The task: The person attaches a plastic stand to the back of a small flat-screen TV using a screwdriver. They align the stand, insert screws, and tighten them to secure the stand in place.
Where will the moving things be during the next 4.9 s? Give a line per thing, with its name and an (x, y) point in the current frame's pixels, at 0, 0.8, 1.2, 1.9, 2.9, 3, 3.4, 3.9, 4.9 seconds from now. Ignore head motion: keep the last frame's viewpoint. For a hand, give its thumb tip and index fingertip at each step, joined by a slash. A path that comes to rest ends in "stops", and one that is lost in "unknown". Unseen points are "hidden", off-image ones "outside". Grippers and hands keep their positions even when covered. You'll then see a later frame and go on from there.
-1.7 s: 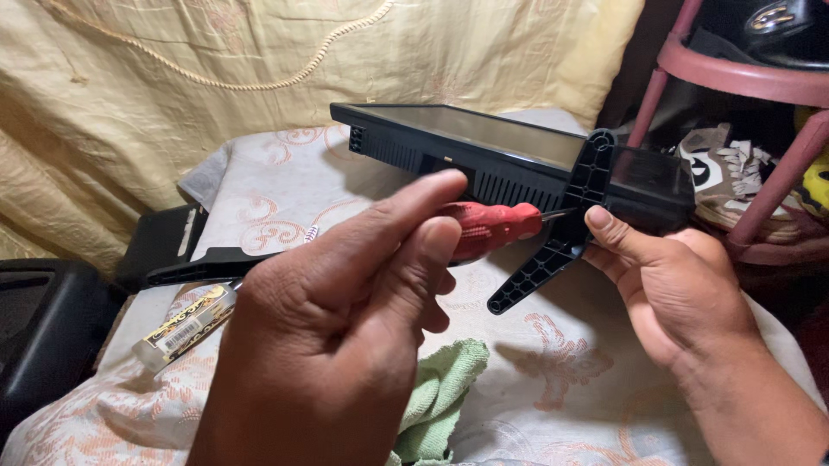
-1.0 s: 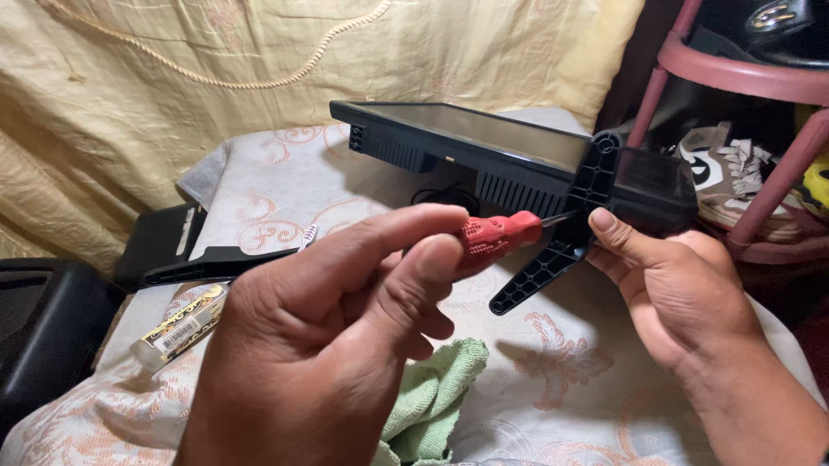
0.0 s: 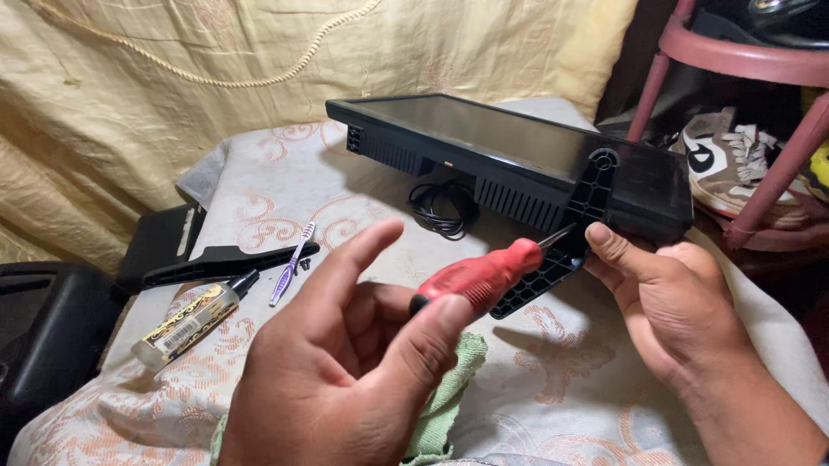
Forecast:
red-handled screwdriver: (500, 268) (499, 259) (499, 255) (500, 252) (503, 266) (504, 266) (508, 268) (501, 274) (504, 291)
black plastic TV stand leg: (571, 241) (575, 243) (576, 242) (578, 242) (573, 247) (571, 248) (573, 247) (564, 250) (566, 257)
left hand: (452, 311)/(423, 245) (453, 297)/(424, 233) (458, 320)/(462, 238) (445, 312)/(445, 233) (462, 320)/(439, 256) (469, 326)/(470, 277) (461, 343)/(464, 260) (500, 302)/(494, 292) (517, 320)/(513, 307)
right hand: (600, 230)/(593, 216) (603, 230)/(594, 212) (605, 228)/(596, 214) (605, 229)/(599, 216) (601, 235)/(589, 224) (601, 236)/(589, 225) (604, 235)/(593, 221) (595, 241)/(586, 235) (591, 248)/(578, 244)

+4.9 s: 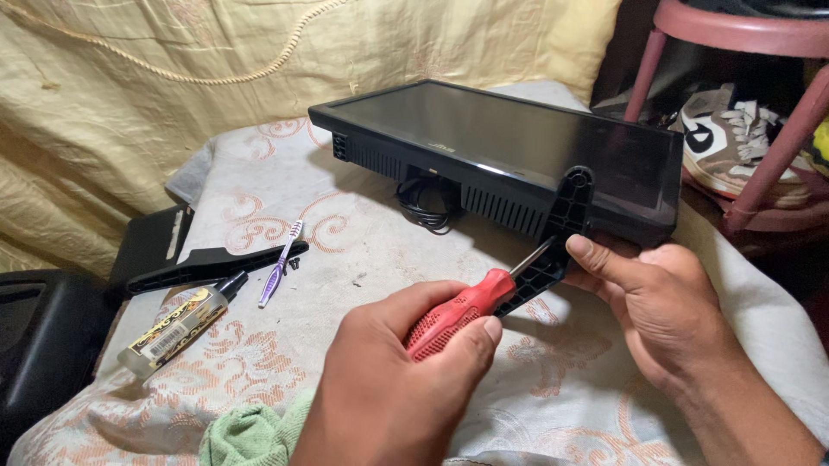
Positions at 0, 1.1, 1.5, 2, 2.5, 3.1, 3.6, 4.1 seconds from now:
red-handled screwdriver: (484, 294) (496, 309) (497, 303) (485, 308) (394, 316) (358, 298) (373, 300) (370, 303)
black plastic TV stand leg: (553, 250) (555, 252) (555, 251) (550, 251) (550, 257) (550, 257) (549, 258) (542, 263)
left hand: (498, 325)/(496, 308) (496, 359)/(497, 298) (486, 361)/(482, 317) (485, 368)/(480, 302) (398, 352)/(388, 310) (357, 326)/(351, 311) (375, 343)/(354, 303) (373, 341)/(350, 314)
right hand: (578, 240)/(565, 236) (580, 242)/(566, 244) (577, 243)/(564, 247) (577, 244)/(564, 241) (582, 245)/(567, 252) (636, 213)/(591, 217) (615, 226)/(569, 241) (562, 256)/(538, 280)

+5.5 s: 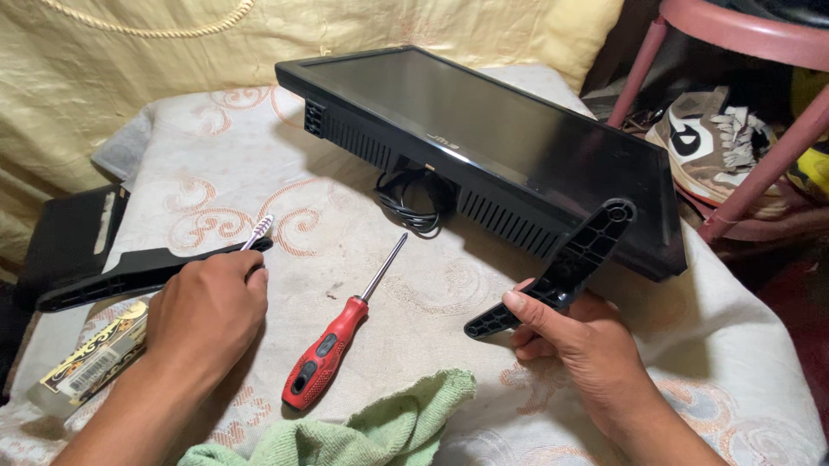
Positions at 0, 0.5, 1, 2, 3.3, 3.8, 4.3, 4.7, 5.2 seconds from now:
red-handled screwdriver: (350, 315) (350, 315) (350, 315) (346, 315) (428, 382) (443, 389) (446, 387) (460, 383) (463, 380)
small black screw: hidden hidden hidden hidden (543, 257) (543, 256) (551, 269) (552, 286) (548, 287)
left hand: (262, 269)/(260, 261) (284, 276)/(280, 301) (423, 337)/(399, 367) (332, 359)/(306, 356) (401, 442)/(404, 402) outside/(412, 391) (438, 440)/(435, 388) (452, 428)/(453, 390) (453, 429)/(457, 397)
right hand: (520, 299)/(514, 304) (511, 302)/(526, 368) (434, 377)/(416, 360) (506, 289)/(490, 283) (565, 252)/(534, 249) (560, 255)/(531, 255) (567, 281)/(528, 280) (554, 302)/(517, 307) (544, 312)/(516, 320)

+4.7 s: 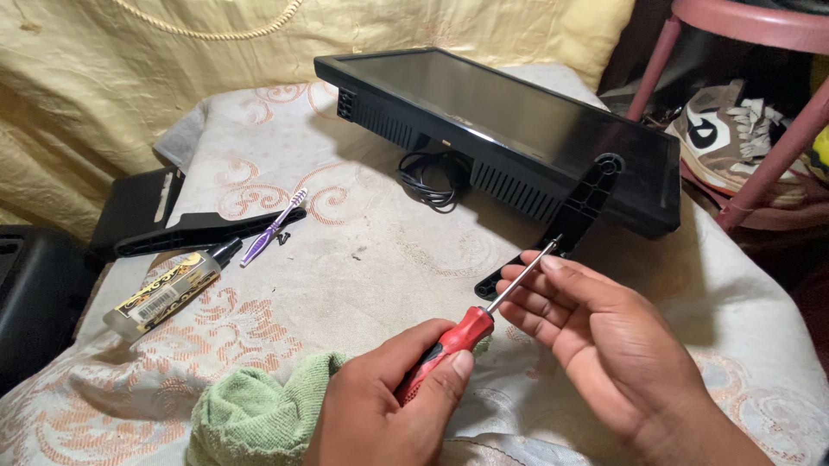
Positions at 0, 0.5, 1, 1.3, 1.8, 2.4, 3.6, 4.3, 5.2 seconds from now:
red-handled screwdriver: (471, 326) (474, 326) (484, 321) (489, 316) (496, 311) (487, 307) (481, 308) (488, 318) (491, 319)
left hand: (463, 363)/(465, 335) (464, 366)/(469, 344) (477, 354)/(481, 335) (493, 353)/(484, 311) (500, 362)/(471, 294) (456, 358)/(449, 325) (464, 369)/(436, 302) (475, 397)/(440, 297) (476, 408)/(467, 312)
right hand: (561, 257)/(526, 265) (552, 268)/(526, 277) (560, 264)/(533, 272) (559, 264)/(533, 279) (517, 279)/(510, 312) (526, 268)/(497, 297) (516, 273)/(497, 292) (508, 264)/(493, 293) (516, 266)/(496, 291)

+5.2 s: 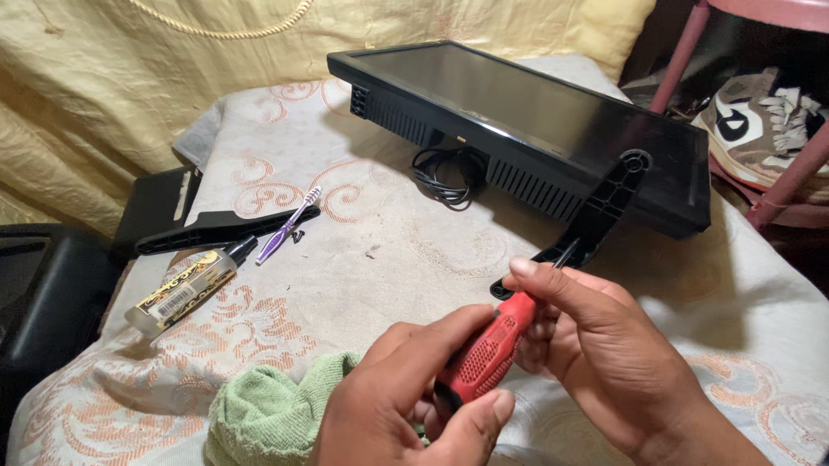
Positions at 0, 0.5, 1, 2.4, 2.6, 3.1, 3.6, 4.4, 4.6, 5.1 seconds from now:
red-handled screwdriver: (508, 322) (514, 319) (504, 320) (519, 317) (516, 313) (525, 317) (523, 314) (514, 309) (503, 305) (510, 310)
left hand: (492, 414)/(482, 316) (477, 375)/(480, 346) (497, 382)/(474, 330) (510, 391)/(505, 302) (497, 338)/(479, 312) (532, 357)/(514, 309) (526, 339)/(514, 323) (503, 372)/(481, 266) (496, 321)/(457, 287) (467, 318)/(502, 331)
right hand: (533, 267)/(513, 293) (544, 281)/(509, 280) (531, 275)/(512, 292) (535, 271)/(524, 300) (546, 282)/(518, 289) (556, 269)/(526, 294) (550, 281)/(526, 289) (548, 278)/(534, 298) (551, 291)/(524, 292) (640, 220)/(582, 279)

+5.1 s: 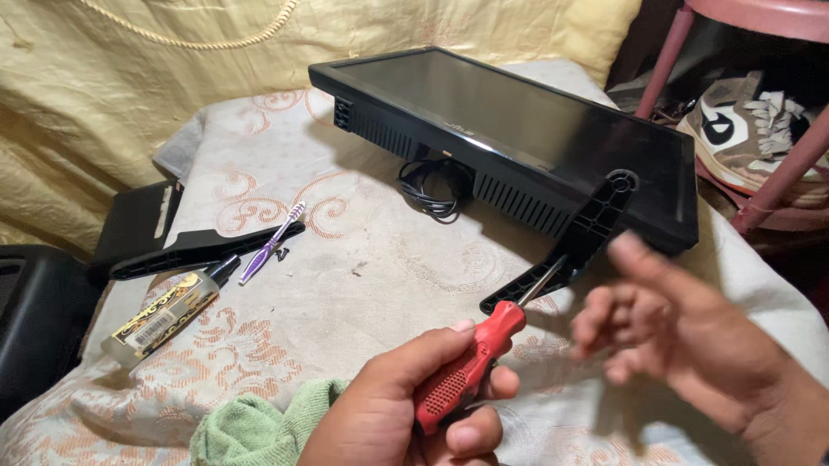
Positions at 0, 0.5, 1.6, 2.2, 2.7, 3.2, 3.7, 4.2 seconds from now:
red-handled screwdriver: (496, 330) (512, 332) (442, 335) (379, 297) (365, 295) (333, 276) (347, 268) (351, 267)
small black flat-screen TV: (505, 127) (511, 131) (567, 121) (583, 150) (584, 145) (573, 144) (573, 144) (573, 151)
black plastic TV stand leg: (570, 256) (576, 260) (707, 249) (731, 289) (736, 286) (727, 270) (727, 270) (736, 274)
left hand: (453, 339)/(489, 352) (506, 381)/(502, 322) (436, 372)/(435, 325) (378, 333)/(370, 289) (363, 329)/(354, 288) (331, 307)/(306, 271) (353, 306)/(333, 261) (354, 304)/(338, 256)
right hand: (625, 236)/(569, 294) (667, 200)/(604, 203) (742, 175)/(691, 181) (755, 219)/(707, 239) (777, 215)/(714, 241) (789, 202)/(781, 212) (585, 197)/(566, 228) (641, 193)/(588, 220)

